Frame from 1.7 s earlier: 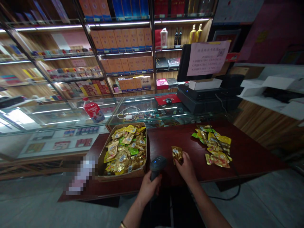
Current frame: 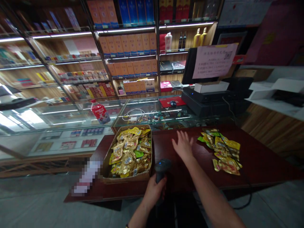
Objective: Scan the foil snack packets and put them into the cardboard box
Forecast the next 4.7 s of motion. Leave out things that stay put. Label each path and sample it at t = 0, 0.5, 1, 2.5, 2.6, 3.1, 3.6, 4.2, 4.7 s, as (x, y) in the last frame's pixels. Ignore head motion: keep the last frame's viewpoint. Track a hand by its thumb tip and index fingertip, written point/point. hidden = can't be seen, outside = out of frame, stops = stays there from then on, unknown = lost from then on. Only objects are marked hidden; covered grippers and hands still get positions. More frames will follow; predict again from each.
green foil snack packet: (201, 139) (187, 148) (181, 152) (145, 137) stops
gold foil snack packet: hidden (205, 141) (205, 141) (205, 141) (205, 141) (183, 150) (184, 155) (181, 153) (161, 136)
left hand: (168, 176)/(165, 178) (168, 176)/(165, 178) (169, 179)/(166, 179) (167, 176)/(164, 178) (168, 176)/(165, 178) (168, 177)/(165, 179) (171, 181)/(167, 180) (170, 183)/(166, 184) (169, 179)/(166, 181)
right hand: (173, 139)/(176, 132) (177, 152)/(179, 148) (185, 153)/(186, 144) (160, 138)/(159, 131) (175, 138)/(177, 131) (182, 154)/(180, 146) (186, 152)/(183, 148) (186, 152)/(182, 148) (165, 137)/(161, 132)

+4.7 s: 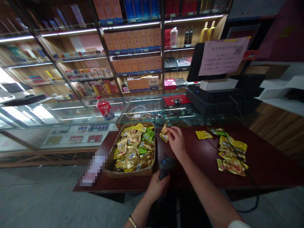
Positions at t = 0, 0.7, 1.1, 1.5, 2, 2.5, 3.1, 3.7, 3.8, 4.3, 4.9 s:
gold foil snack packet: (165, 133) (142, 129) hidden hidden hidden hidden hidden hidden hidden hidden hidden
yellow foil snack packet: (204, 135) (204, 135) (203, 134) (187, 150) (186, 150) (183, 151) (170, 137) (144, 139) stops
gold foil snack packet: (215, 131) (215, 131) (215, 131) (215, 131) (215, 131) (215, 131) (215, 131) (214, 129) (213, 131) (185, 147) (187, 148)
left hand: (172, 175)/(168, 177) (171, 175)/(167, 177) (170, 174)/(167, 177) (172, 174)/(168, 176) (168, 173)/(167, 171) (168, 174)/(166, 175) (170, 172)/(167, 174) (170, 172)/(166, 174) (169, 172)/(166, 174) (171, 172)/(167, 172) (173, 177)/(169, 176)
right hand: (169, 135)/(165, 130) (143, 136)/(141, 129) (193, 135)/(196, 131) (184, 151)/(186, 147) (185, 153)/(185, 145) (184, 154)/(181, 148) (170, 142)/(170, 133) (202, 132)/(210, 128) (200, 132)/(206, 129) (186, 153)/(187, 146) (190, 147)/(189, 142)

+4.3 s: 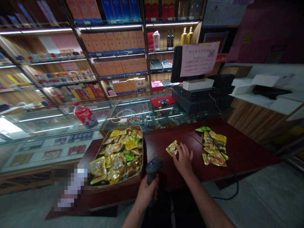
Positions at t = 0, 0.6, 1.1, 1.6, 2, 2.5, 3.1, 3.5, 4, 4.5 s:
gold foil snack packet: (173, 148) (175, 149) (175, 149) (142, 134) (138, 134) (138, 134) hidden hidden hidden hidden
green foil snack packet: (203, 129) (203, 129) (203, 129) (203, 129) (203, 129) (179, 147) (173, 155) (175, 154) (171, 149) (133, 143)
left hand: (161, 176)/(158, 176) (163, 181)/(160, 181) (162, 181)/(159, 183) (161, 177)/(158, 179) (160, 178)/(158, 180) (161, 177)/(158, 178) (162, 178)/(159, 178) (162, 181)/(159, 182) (161, 179)/(158, 180) (161, 178)/(158, 180)
right hand: (175, 154)/(176, 147) (178, 148)/(177, 142) (177, 148)/(179, 141) (144, 132)/(147, 125) (183, 133)/(191, 128) (177, 151)/(173, 145) (176, 157)/(175, 150) (179, 155)/(179, 149) (174, 148)/(174, 143) (164, 142)/(164, 136)

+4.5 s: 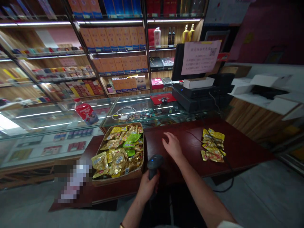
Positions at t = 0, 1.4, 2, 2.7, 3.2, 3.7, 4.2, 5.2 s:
black handheld barcode scanner: (154, 165) (156, 167) (159, 171) (161, 171) (160, 170) (160, 171) (161, 171) (156, 168)
gold foil snack packet: (212, 156) (179, 152) (181, 150) (180, 149) (180, 150) (177, 151) (177, 151) hidden
left hand: (161, 172)/(158, 174) (162, 176)/(160, 174) (164, 180)/(161, 182) (165, 180)/(162, 182) (164, 181)/(162, 181) (164, 182)/(162, 181) (164, 183)/(162, 184) (162, 176)/(160, 175)
right hand: (164, 138)/(164, 133) (182, 151)/(179, 150) (183, 151)/(182, 147) (182, 151)/(186, 141) (179, 154)/(175, 150) (176, 157)/(174, 149) (176, 159)/(173, 149) (149, 138)/(149, 131)

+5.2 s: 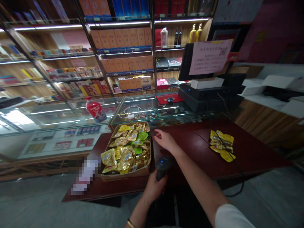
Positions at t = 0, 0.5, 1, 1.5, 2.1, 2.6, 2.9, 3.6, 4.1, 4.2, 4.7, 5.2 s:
gold foil snack packet: (216, 146) (209, 145) (185, 147) (182, 148) (183, 145) (140, 137) hidden hidden hidden hidden hidden hidden
yellow foil snack packet: (213, 135) (213, 135) (213, 135) (213, 135) (213, 135) (213, 135) (213, 135) (211, 135) (183, 151) (181, 154) (185, 150) (187, 148)
right hand: (156, 137)/(156, 130) (198, 145)/(201, 139) (187, 152)/(186, 143) (185, 153)/(180, 147) (183, 149)/(183, 140) (145, 138)/(144, 130) (189, 139)/(195, 132) (199, 142)/(207, 137) (186, 154)/(185, 148) (187, 154)/(187, 146) (188, 153)/(184, 147) (191, 152)/(187, 146)

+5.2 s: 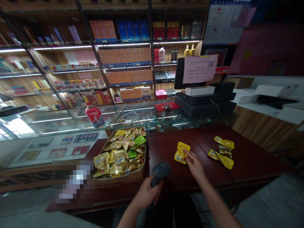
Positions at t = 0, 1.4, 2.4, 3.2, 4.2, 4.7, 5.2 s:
yellow foil snack packet: (182, 153) (125, 146) (125, 146) (125, 146) hidden hidden hidden
yellow foil snack packet: (221, 159) (218, 157) (179, 154) (150, 133) (123, 145) stops
gold foil snack packet: (225, 151) (225, 151) (225, 151) (225, 151) (188, 149) (174, 152) (177, 153)
left hand: (165, 184)/(162, 185) (163, 177)/(160, 179) (165, 183)/(163, 184) (163, 181)/(161, 182) (164, 180)/(161, 181) (163, 179)/(162, 180) (162, 177)/(160, 178)
right hand: (186, 157)/(183, 151) (196, 159)/(202, 154) (182, 157)/(178, 150) (151, 134)/(152, 129) (189, 154)/(186, 150) (178, 159)/(177, 149) (179, 160)/(178, 151)

